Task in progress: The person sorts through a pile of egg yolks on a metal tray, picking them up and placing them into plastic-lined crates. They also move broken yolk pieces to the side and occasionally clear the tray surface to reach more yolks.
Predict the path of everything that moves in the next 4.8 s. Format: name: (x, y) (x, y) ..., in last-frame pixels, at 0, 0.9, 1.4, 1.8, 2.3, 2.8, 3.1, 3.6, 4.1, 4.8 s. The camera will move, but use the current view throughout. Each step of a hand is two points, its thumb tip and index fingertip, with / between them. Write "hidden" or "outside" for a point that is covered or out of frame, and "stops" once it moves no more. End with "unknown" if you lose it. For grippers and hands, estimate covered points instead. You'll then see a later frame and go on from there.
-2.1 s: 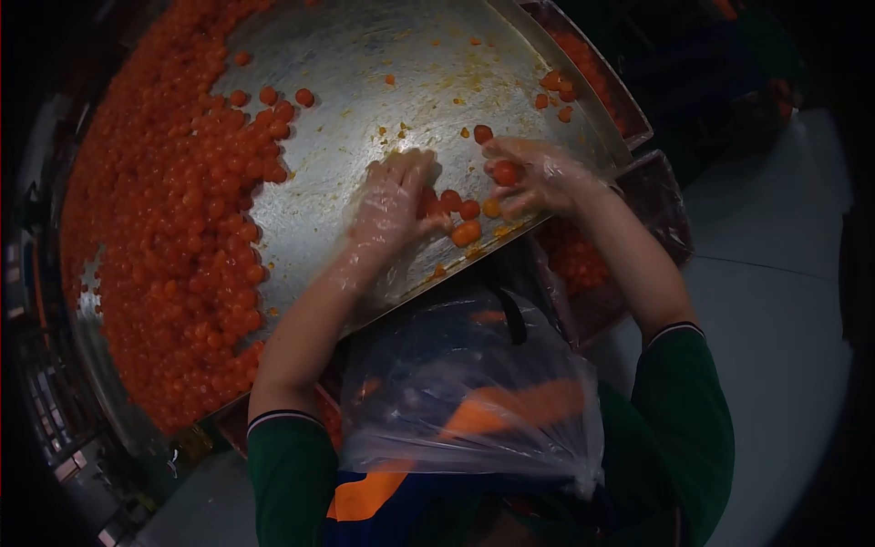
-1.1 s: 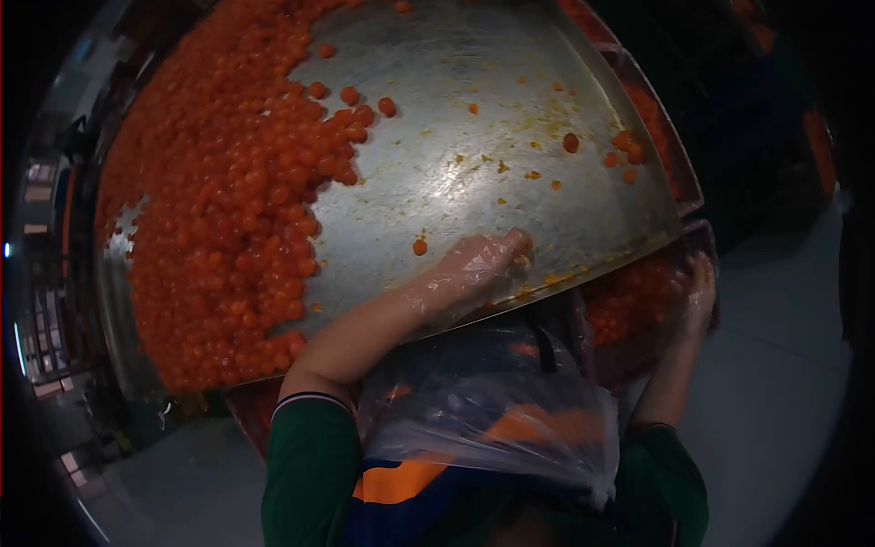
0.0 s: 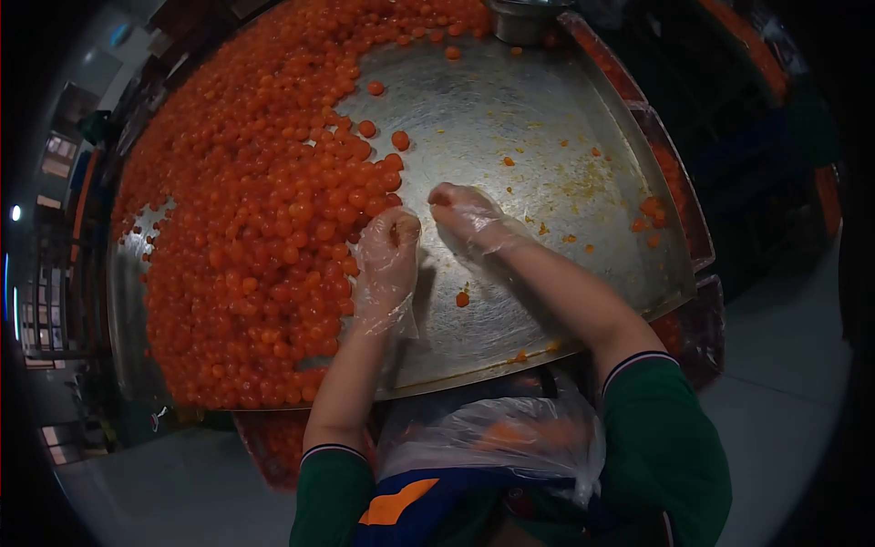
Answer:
batch of egg yolks: hidden hidden hidden hidden hidden hidden hidden (315, 338) (439, 345) (491, 314)
left hand: (435, 226)/(426, 224) (495, 218)/(498, 206) (539, 246)/(558, 251) (309, 409)/(303, 406) (430, 197)/(432, 175) (700, 357)/(690, 324) (492, 254)/(508, 256) (312, 380)/(274, 365) (438, 368)/(413, 327) (392, 257)/(392, 249)
right hand: (436, 206)/(434, 197) (703, 324)/(699, 323) (619, 271)/(615, 260) (653, 228)/(661, 215) (709, 277)/(708, 275) (726, 277)/(728, 267) (546, 294)/(539, 239) (346, 314)/(315, 274) (426, 328)/(418, 309) (544, 270)/(541, 259)

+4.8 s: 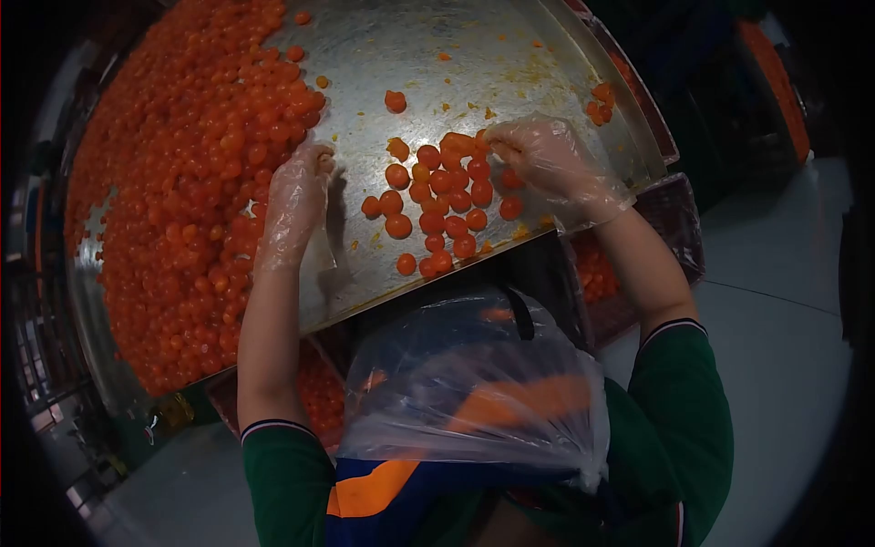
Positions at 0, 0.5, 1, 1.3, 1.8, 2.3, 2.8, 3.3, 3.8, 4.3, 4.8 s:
batch of egg yolks: (440, 198) (440, 198) (440, 198) (440, 198) (440, 198) (485, 190) (388, 204) (432, 223) (432, 223) (464, 188) (449, 172)
left hand: (328, 160)/(328, 155) (393, 172)/(386, 175) (432, 159)/(424, 151) (425, 141)/(419, 146) (448, 133)/(452, 152) (464, 136)/(511, 153) (339, 175)/(379, 161) (214, 381)/(219, 372) (401, 233)/(403, 219) (395, 189)/(393, 191) (317, 161)/(319, 151)
right hand: (496, 145)/(491, 137) (506, 146)/(508, 145) (490, 216)/(484, 206) (526, 121)/(488, 134) (666, 174)/(641, 171) (531, 199)/(524, 143) (393, 190)/(374, 166) (459, 207)/(444, 197) (461, 238)/(462, 228) (451, 159)/(427, 180) (470, 124)/(427, 142)

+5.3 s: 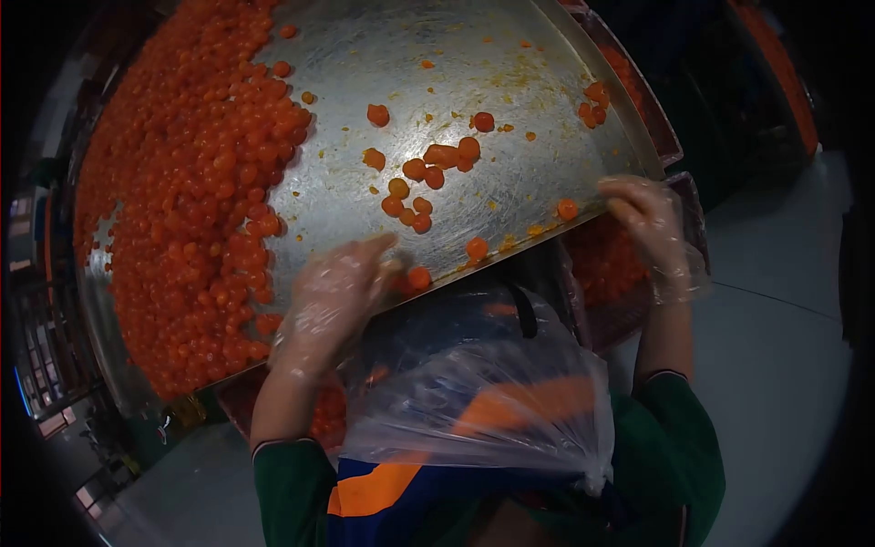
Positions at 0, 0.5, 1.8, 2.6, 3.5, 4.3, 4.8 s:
left hand: (385, 272)/(378, 250) (423, 192)/(425, 182) (422, 277)/(417, 264) (521, 191)/(536, 147) (372, 249)/(364, 243) (288, 232)/(280, 238) (519, 201)/(515, 196)
right hand: (614, 203)/(607, 194) (484, 143)/(492, 124) (442, 264)/(443, 253) (557, 140)/(515, 136) (476, 203)/(445, 143) (357, 283)/(339, 251) (589, 84)/(583, 65)

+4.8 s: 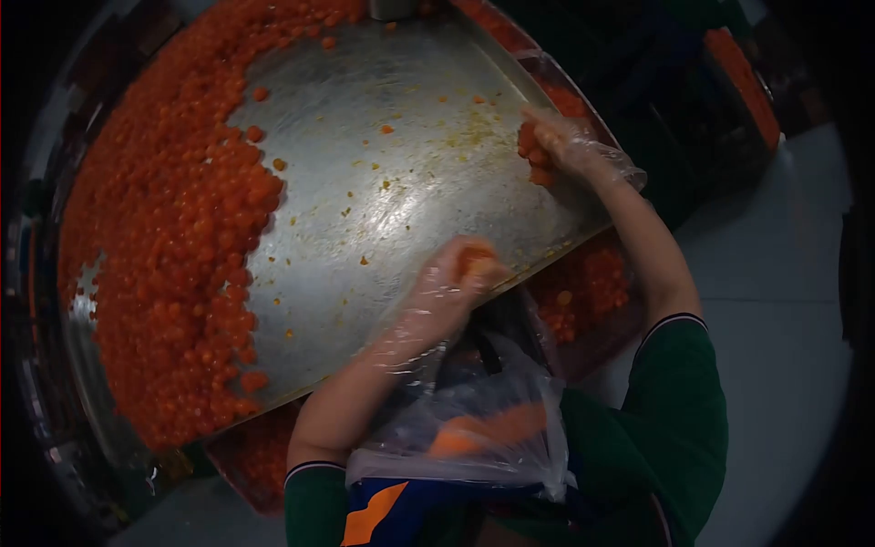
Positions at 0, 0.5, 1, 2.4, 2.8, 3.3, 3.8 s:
left hand: (472, 262)/(469, 257) (246, 279)/(236, 268) (205, 382)/(209, 375) (264, 278)/(246, 261) (240, 285)/(240, 275) (346, 277)/(337, 270) (388, 335)/(390, 331)
right hand: (539, 134)/(533, 115) (575, 146)/(568, 138) (604, 168)/(595, 169) (362, 222)/(344, 200) (433, 214)/(417, 194) (434, 306)/(437, 301) (432, 274)/(428, 264)

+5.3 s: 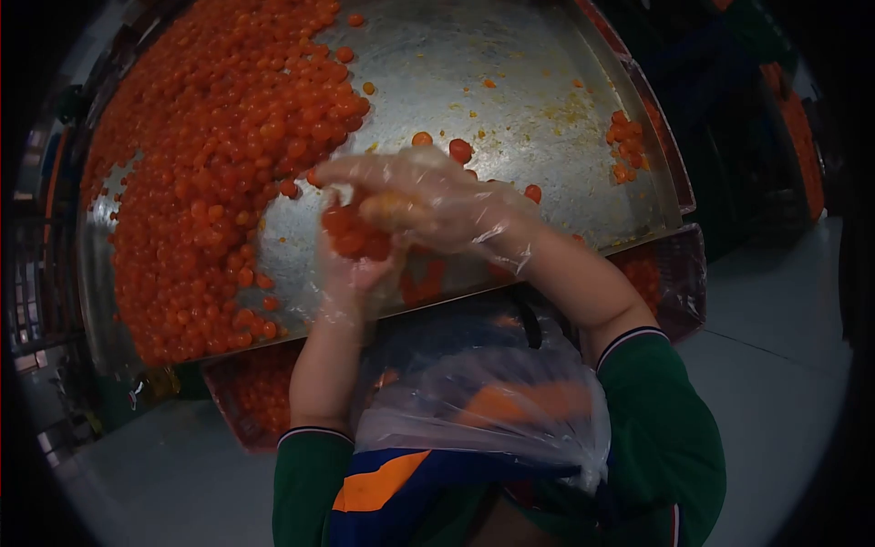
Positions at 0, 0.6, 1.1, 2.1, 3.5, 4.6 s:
batch of egg yolks: (358, 230) (462, 195) (462, 195) (462, 195) (243, 390) hidden
left hand: (329, 199)/(359, 185) (304, 319)/(297, 301) (462, 235)/(451, 231) (426, 168)/(414, 163) (215, 388)/(220, 367) (427, 192)/(415, 140)
right hand: (365, 204)/(346, 165) (490, 224)/(488, 213) (604, 218)/(604, 210) (481, 155)/(472, 148) (439, 280)/(435, 272) (567, 190)/(559, 191)

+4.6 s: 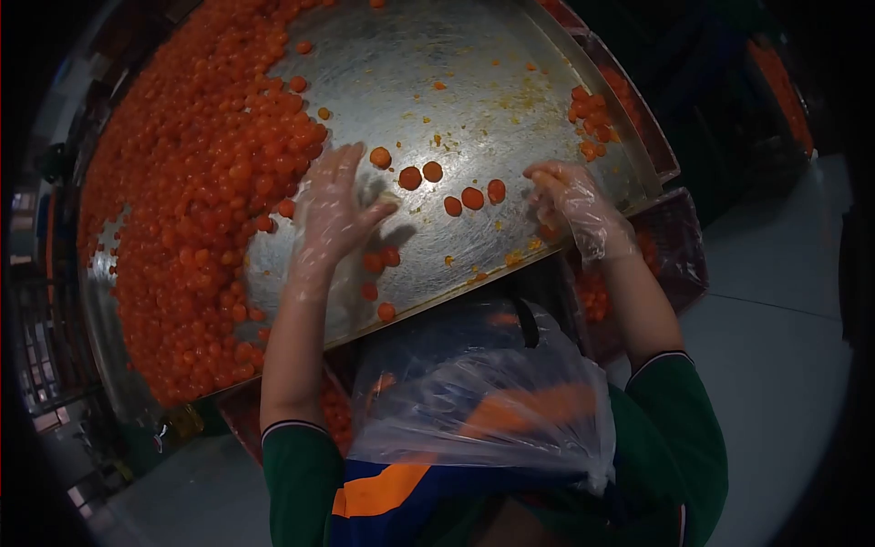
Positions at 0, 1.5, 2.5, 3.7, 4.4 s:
left hand: (388, 206)/(367, 158) (378, 287)/(381, 275) (516, 200)/(522, 153) (348, 287)/(334, 268) (251, 339)/(248, 332)
right hand: (529, 178)/(524, 181) (504, 250)/(507, 241) (509, 161)/(467, 146) (551, 83)/(549, 58) (182, 210)/(189, 198)

